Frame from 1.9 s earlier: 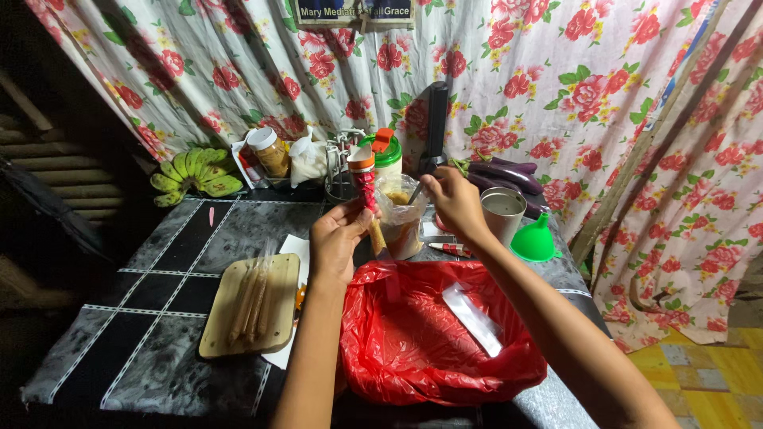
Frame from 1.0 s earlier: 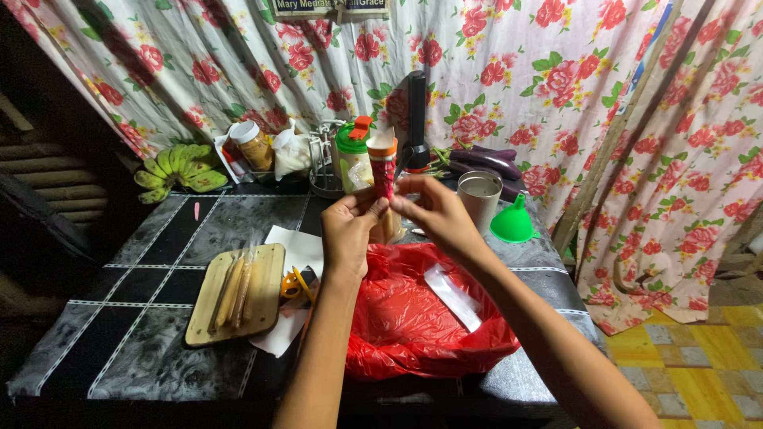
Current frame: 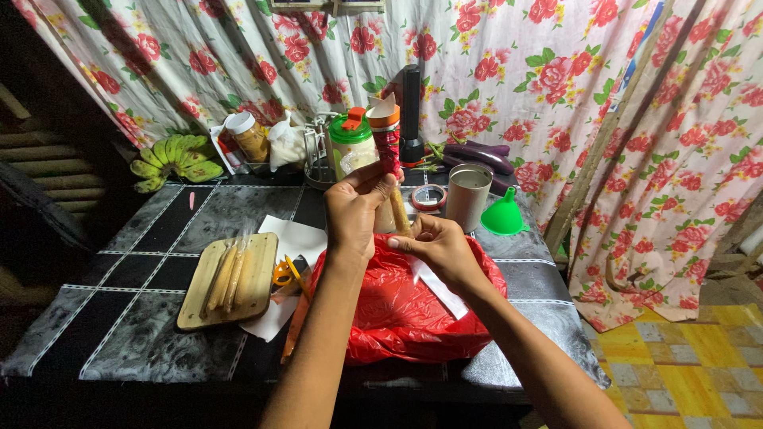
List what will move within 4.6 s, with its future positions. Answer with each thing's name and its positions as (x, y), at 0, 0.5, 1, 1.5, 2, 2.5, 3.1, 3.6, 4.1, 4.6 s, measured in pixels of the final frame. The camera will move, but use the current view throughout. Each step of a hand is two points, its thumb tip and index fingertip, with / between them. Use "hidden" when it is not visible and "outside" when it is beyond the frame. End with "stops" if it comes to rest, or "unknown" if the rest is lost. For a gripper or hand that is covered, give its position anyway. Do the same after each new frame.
red paper cone funnel with orange rim: (386, 138) (388, 134) (386, 132) (382, 134) (379, 131) (383, 132) (376, 126) (371, 123) (368, 120) (365, 117)
narrow clear plastic sleeve of brown sugar: (399, 213) (398, 214) (396, 215) (392, 216) (391, 219) (394, 221) (393, 227) (393, 230) (393, 230) (390, 238)
left hand: (395, 178)/(391, 167) (395, 174)/(392, 162) (393, 174)/(389, 162) (389, 173)/(386, 162) (387, 172)/(384, 161) (389, 172)/(386, 159) (384, 166)/(382, 156) (380, 165)/(377, 153) (379, 162)/(375, 149) (377, 160)/(372, 145)
right hand: (395, 240)/(405, 244) (396, 245)/(394, 239) (399, 236)/(392, 228) (391, 241)/(386, 228) (388, 250)/(390, 234) (390, 256)/(402, 246) (391, 270)/(402, 261) (396, 274)/(399, 260) (397, 277)/(404, 257) (397, 284)/(391, 266)

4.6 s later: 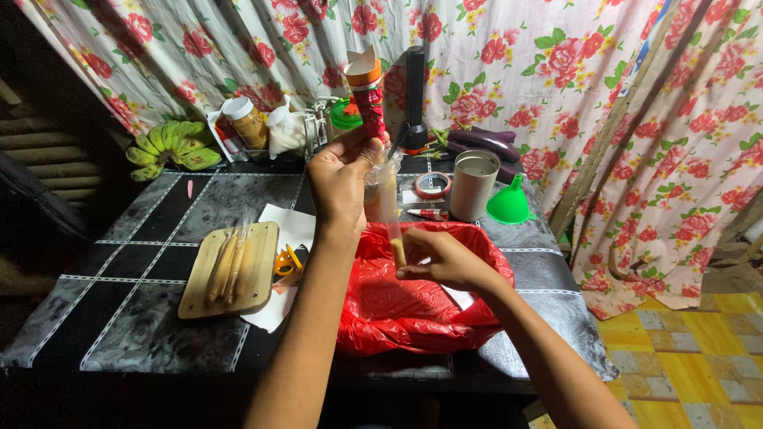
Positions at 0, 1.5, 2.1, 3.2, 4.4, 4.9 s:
red paper cone funnel with orange rim: (368, 98) (404, 124) (408, 124) (411, 123) (368, 71) (393, 43)
narrow clear plastic sleeve of brown sugar: (395, 226) (407, 239) (412, 229) (413, 225) (398, 200) (404, 186)
left hand: (381, 145)/(376, 128) (397, 178)/(400, 152) (401, 177)/(403, 152) (409, 175)/(411, 156) (379, 123)/(379, 108) (401, 98)/(400, 82)
right hand: (402, 273)/(395, 254) (406, 154)/(400, 149) (405, 145)/(393, 143) (423, 136)/(402, 137) (404, 261)/(407, 248) (422, 251)/(413, 229)

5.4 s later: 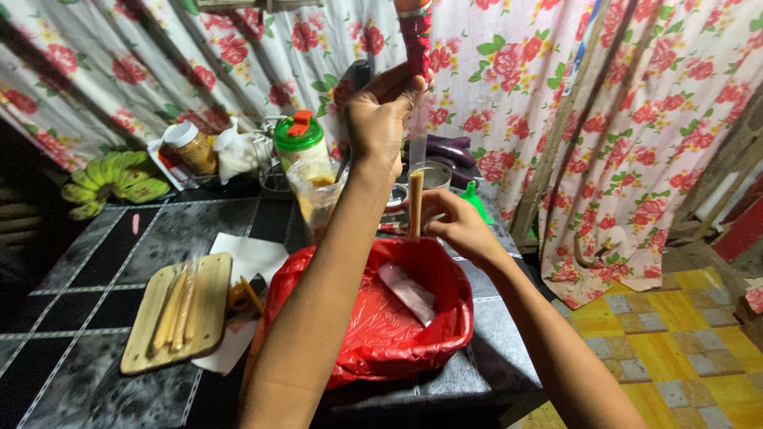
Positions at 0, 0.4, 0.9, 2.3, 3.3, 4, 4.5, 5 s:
red paper cone funnel with orange rim: (416, 31) (424, 108) (426, 115) (284, 188) (304, 196) (310, 187) stops
narrow clear plastic sleeve of brown sugar: (416, 175) (427, 197) (426, 200) (301, 283) (306, 283) stops
metal spoon: (343, 163) (343, 163) (343, 163) (329, 187) (357, 138) (338, 125) (311, 118) (291, 110)
left hand: (420, 82)/(416, 65) (428, 140)/(426, 129) (430, 145)/(424, 133) (284, 223)/(285, 212) (290, 225)/(293, 219) (298, 213)/(302, 207) (303, 214)/(306, 207) (310, 216)/(310, 208)
right hand: (428, 229)/(415, 203) (462, 217)/(458, 203) (457, 221)/(452, 207) (328, 168)/(334, 173) (378, 96)/(377, 113) (349, 69)/(353, 89) (303, 63)/(312, 85) (274, 63)/(292, 82)

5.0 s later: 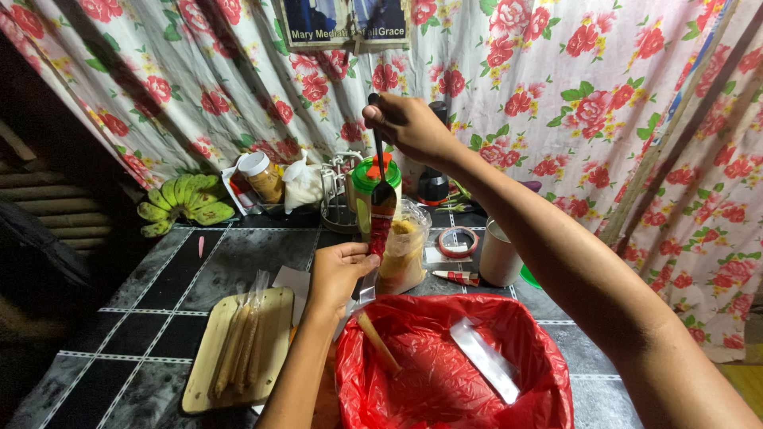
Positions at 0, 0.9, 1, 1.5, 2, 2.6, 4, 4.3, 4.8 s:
red paper cone funnel with orange rim: (380, 228) (375, 224) (377, 224) (356, 214) (360, 217) (371, 226) stops
metal spoon: (379, 156) (389, 156) (391, 160) (410, 186) (402, 213) (437, 171) (414, 196) stops
left hand: (376, 259)/(375, 250) (374, 257)/(376, 251) (374, 257)/(375, 249) (356, 246)/(358, 238) (359, 247)/(358, 237) (361, 257)/(364, 249) stops
right hand: (367, 108)/(378, 126) (396, 113)/(398, 124) (403, 115)/(407, 123) (430, 141)/(434, 147) (407, 178)/(420, 193) (464, 121)/(458, 140) (429, 153)/(434, 156) (393, 200)/(398, 208) (389, 209)/(397, 214)

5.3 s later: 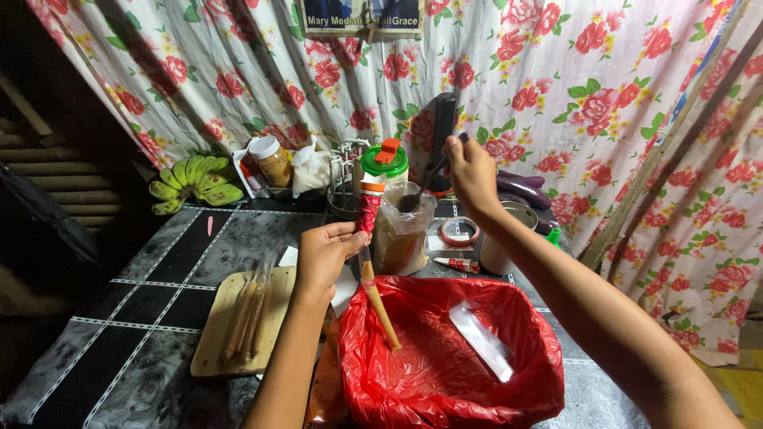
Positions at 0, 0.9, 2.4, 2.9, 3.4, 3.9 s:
red paper cone funnel with orange rim: (371, 205) (393, 200) (453, 147) (551, 140) (540, 160) (524, 152)
narrow clear plastic sleeve of brown sugar: (377, 303) (379, 305) (442, 261) (521, 237) (522, 241) (522, 243)
metal spoon: (428, 180) (429, 136) hidden (429, 198) stops
left hand: (364, 235)/(365, 228) (386, 234)/(387, 221) (453, 187)/(450, 178) (539, 178)/(534, 160) (532, 194)/(527, 180) (519, 183)/(516, 176)
right hand: (451, 138)/(449, 155) (456, 95)/(449, 106) (487, 230)/(474, 202) (521, 256)/(520, 245) (518, 249)/(526, 234) (515, 242)/(515, 238)

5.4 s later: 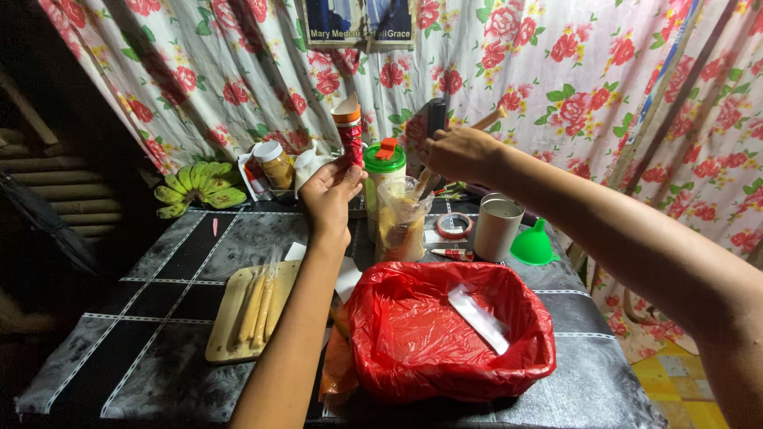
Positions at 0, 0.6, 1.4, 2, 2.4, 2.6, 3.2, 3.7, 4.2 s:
red paper cone funnel with orange rim: (349, 135) (359, 143) (411, 149) (438, 150) (450, 182) (444, 187) (461, 283) (448, 325) (448, 325)
narrow clear plastic sleeve of brown sugar: (483, 123) (476, 116) (507, 223) (496, 222) (501, 221) (502, 223) (492, 216) (466, 248) (449, 258)
left hand: (357, 167)/(354, 160) (364, 174)/(362, 168) (406, 182)/(404, 176) (428, 183)/(425, 178) (432, 214)/(431, 209) (428, 217)/(427, 211) (427, 298)/(431, 283) (435, 241)/(445, 231) (455, 224)/(457, 224)
right hand: (445, 171)/(435, 157) (425, 155)/(418, 145) (506, 205)/(498, 211) (500, 210)/(499, 208) (503, 205)/(501, 203) (501, 206)/(500, 206) (499, 182)/(495, 183) (465, 211)/(457, 209) (475, 205)/(466, 206)

